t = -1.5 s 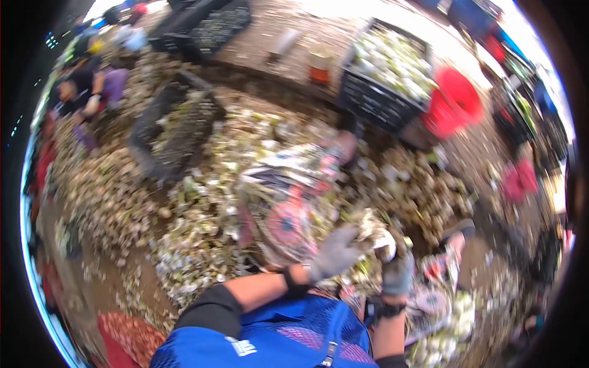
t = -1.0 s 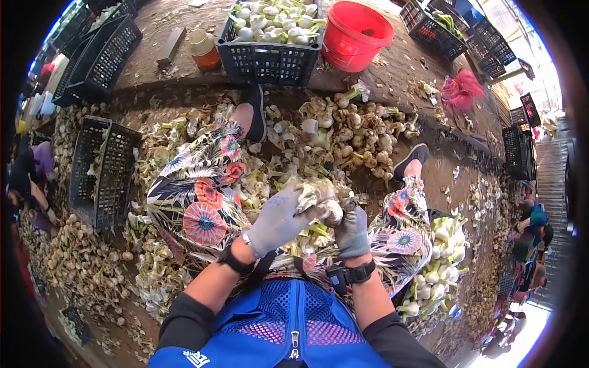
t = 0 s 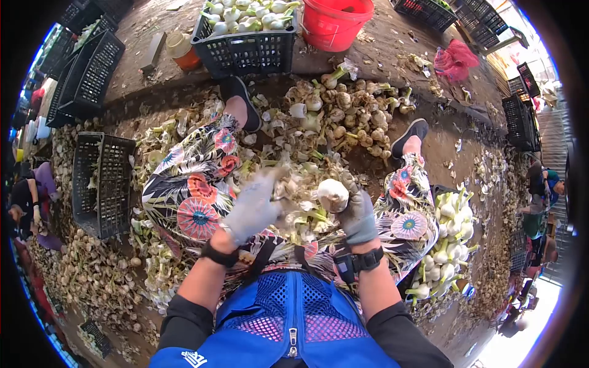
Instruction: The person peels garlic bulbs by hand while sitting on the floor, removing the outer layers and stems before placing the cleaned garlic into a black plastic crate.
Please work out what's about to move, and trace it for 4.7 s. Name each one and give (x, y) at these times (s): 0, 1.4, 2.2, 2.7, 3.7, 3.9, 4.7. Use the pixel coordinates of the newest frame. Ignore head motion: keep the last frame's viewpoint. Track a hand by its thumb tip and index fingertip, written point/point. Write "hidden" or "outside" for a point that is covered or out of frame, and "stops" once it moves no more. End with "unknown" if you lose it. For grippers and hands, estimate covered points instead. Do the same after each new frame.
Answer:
large garlic bulb: (332, 195) (291, 173) (292, 174) (290, 178) (284, 171) (287, 172) (278, 171)
left hand: (289, 192)/(276, 171) (291, 167)/(288, 169) (288, 162)/(293, 165) (290, 164)/(298, 164) (280, 161)/(281, 160) (285, 164)/(283, 163) (271, 158)/(283, 164)
right hand: (347, 181)/(335, 179) (313, 197)/(305, 185) (313, 194)/(304, 185) (312, 189)/(305, 188) (307, 196)/(298, 184) (306, 199)/(297, 186) (308, 188)/(309, 186)

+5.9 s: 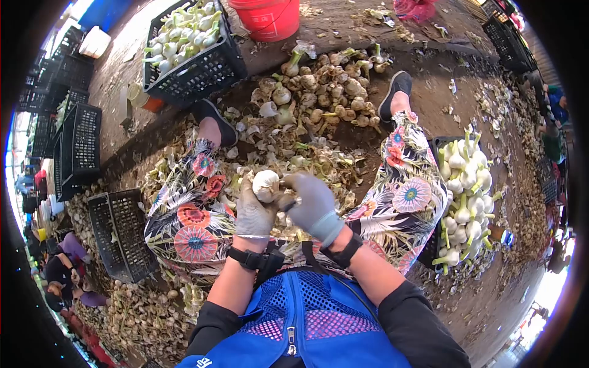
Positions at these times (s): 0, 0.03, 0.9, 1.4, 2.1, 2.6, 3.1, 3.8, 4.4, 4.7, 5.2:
large garlic bulb: (266, 185) (268, 185) (431, 176) (453, 163) hidden hidden hidden hidden hidden hidden hidden
garlic bulb with green stem: hidden hidden hidden hidden (362, 117) (287, 173) (283, 187) (284, 208) (303, 191) (309, 180) (303, 188)
left hand: (258, 182)/(262, 174) (263, 185)/(261, 173) (333, 194)/(338, 173) (301, 183)/(303, 183) (281, 168)/(281, 164) (294, 180)/(286, 161) (285, 194)/(276, 175) (269, 191)/(294, 198) (272, 188)/(283, 182) (282, 193)/(270, 178) (285, 193)/(281, 173)
right hand: (290, 194)/(290, 182) (285, 198)/(285, 186) (427, 187)/(443, 161) (445, 176)/(447, 162) (362, 116)/(365, 108) (307, 176)/(296, 163) (307, 186)/(304, 179) (311, 203)/(296, 192) (319, 189)/(315, 174) (327, 186)/(321, 172) (315, 197)/(315, 179)

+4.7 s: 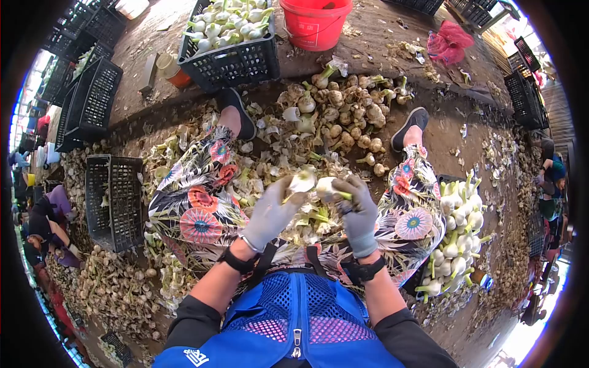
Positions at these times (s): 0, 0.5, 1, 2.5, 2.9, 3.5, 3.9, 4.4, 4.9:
garlic bulb with green stem: (327, 189) (321, 195) (338, 198) (461, 196) hidden hidden hidden hidden hidden
garlic bulb with green stem: (379, 169) (379, 169) (379, 169) (379, 169) (379, 169) (360, 169) (308, 185) (304, 187) (299, 198)
left hand: (298, 196)/(288, 179) (304, 196)/(303, 177) (310, 221)/(299, 213) (304, 197)/(300, 193) (302, 188)/(298, 184) (309, 173)/(306, 172) (317, 191)/(307, 174) (312, 193)/(304, 172) (288, 181)/(308, 193)
right hand: (342, 198)/(339, 184) (330, 205)/(334, 189) (354, 197)/(350, 187) (466, 197)/(464, 189) (454, 178)/(454, 174) (362, 173)/(363, 164) (324, 186)/(322, 175) (322, 192)/(317, 177) (317, 201)/(311, 187)

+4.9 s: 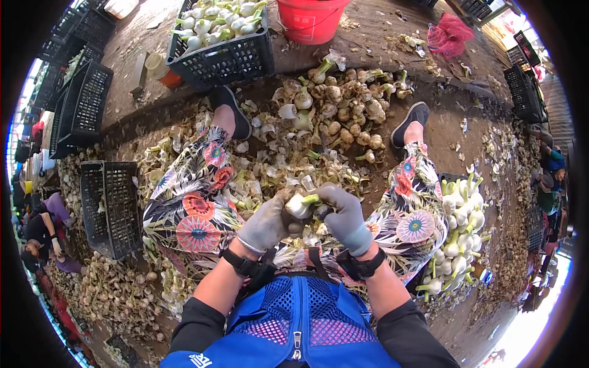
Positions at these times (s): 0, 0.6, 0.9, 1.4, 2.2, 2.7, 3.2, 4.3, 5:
garlic bulb with green stem: (298, 206) (302, 204) (309, 198) (336, 197) (335, 206) (319, 197) (252, 22) hidden hidden
garlic bulb with green stem: (369, 156) (369, 156) (369, 156) (369, 156) (369, 156) (369, 156) (369, 154) (303, 192) (303, 211)
left hand: (286, 187)/(308, 199) (287, 194)/(312, 199) (314, 204)/(308, 183) (308, 203)/(307, 204) (320, 212)/(316, 196) (322, 206)/(311, 202) (243, 60)/(266, 62) (316, 201)/(306, 173) (299, 193)/(321, 209)
right hand: (318, 207)/(310, 194) (323, 207)/(313, 192) (331, 201)/(331, 181) (347, 194)/(337, 190) (355, 205)/(343, 199) (335, 192)/(331, 188) (368, 156)/(367, 146) (328, 194)/(322, 182) (323, 203)/(322, 177)

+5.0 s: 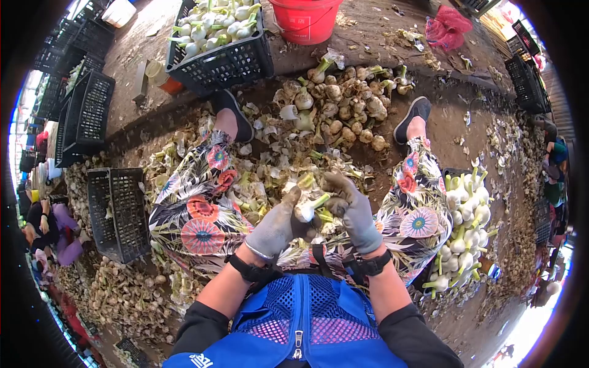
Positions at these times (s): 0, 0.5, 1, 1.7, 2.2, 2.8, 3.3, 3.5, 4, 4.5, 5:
garlic bulb with green stem: (305, 211) (339, 194) (334, 194) (322, 194) hidden hidden hidden hidden hidden hidden hidden
garlic bulb with long green stem: hidden hidden hidden hidden (335, 126) (302, 176) (291, 191) (287, 199) (293, 208) (342, 180) (338, 190)
left hand: (299, 193)/(322, 208) (310, 239)/(300, 230) (310, 232)/(306, 220) (311, 208)/(306, 197) (234, 78)/(256, 77) (314, 178)/(301, 162) (296, 203)/(290, 172) (271, 187)/(291, 177) (278, 183)/(305, 188) (285, 236)/(283, 211) (312, 212)/(314, 202)
right hand: (324, 203)/(322, 177) (359, 189)/(348, 186) (360, 193)/(342, 189) (336, 185)/(337, 184) (340, 130)/(330, 119) (323, 179)/(325, 156) (317, 190)/(311, 179) (304, 203)/(296, 184) (307, 212)/(304, 183) (357, 175)/(350, 168) (352, 183)/(345, 183)

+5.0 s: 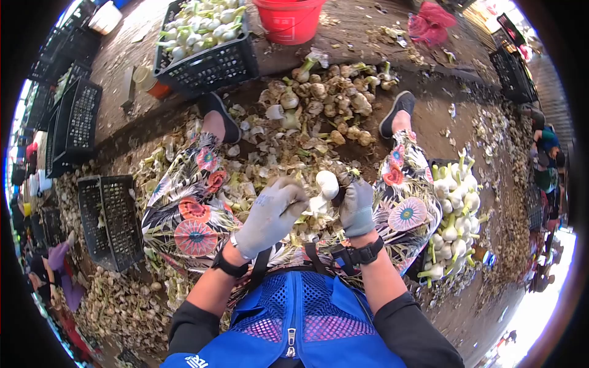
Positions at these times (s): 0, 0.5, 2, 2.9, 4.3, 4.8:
garlic bulb with long green stem: (327, 184) (396, 216) hidden hidden hidden hidden
brownish garlic bulb: hidden hidden hidden (322, 161) (266, 210) (275, 234)
left hand: (302, 206)/(303, 196) (313, 210)/(314, 204) (290, 198)/(292, 194) (298, 175)/(286, 163) (246, 230)/(241, 191) (240, 232)/(284, 240)
right hand: (340, 177)/(333, 176) (415, 208)/(412, 202) (456, 232)/(461, 220) (334, 165)/(330, 145) (286, 221)/(275, 215) (276, 204)/(275, 188)

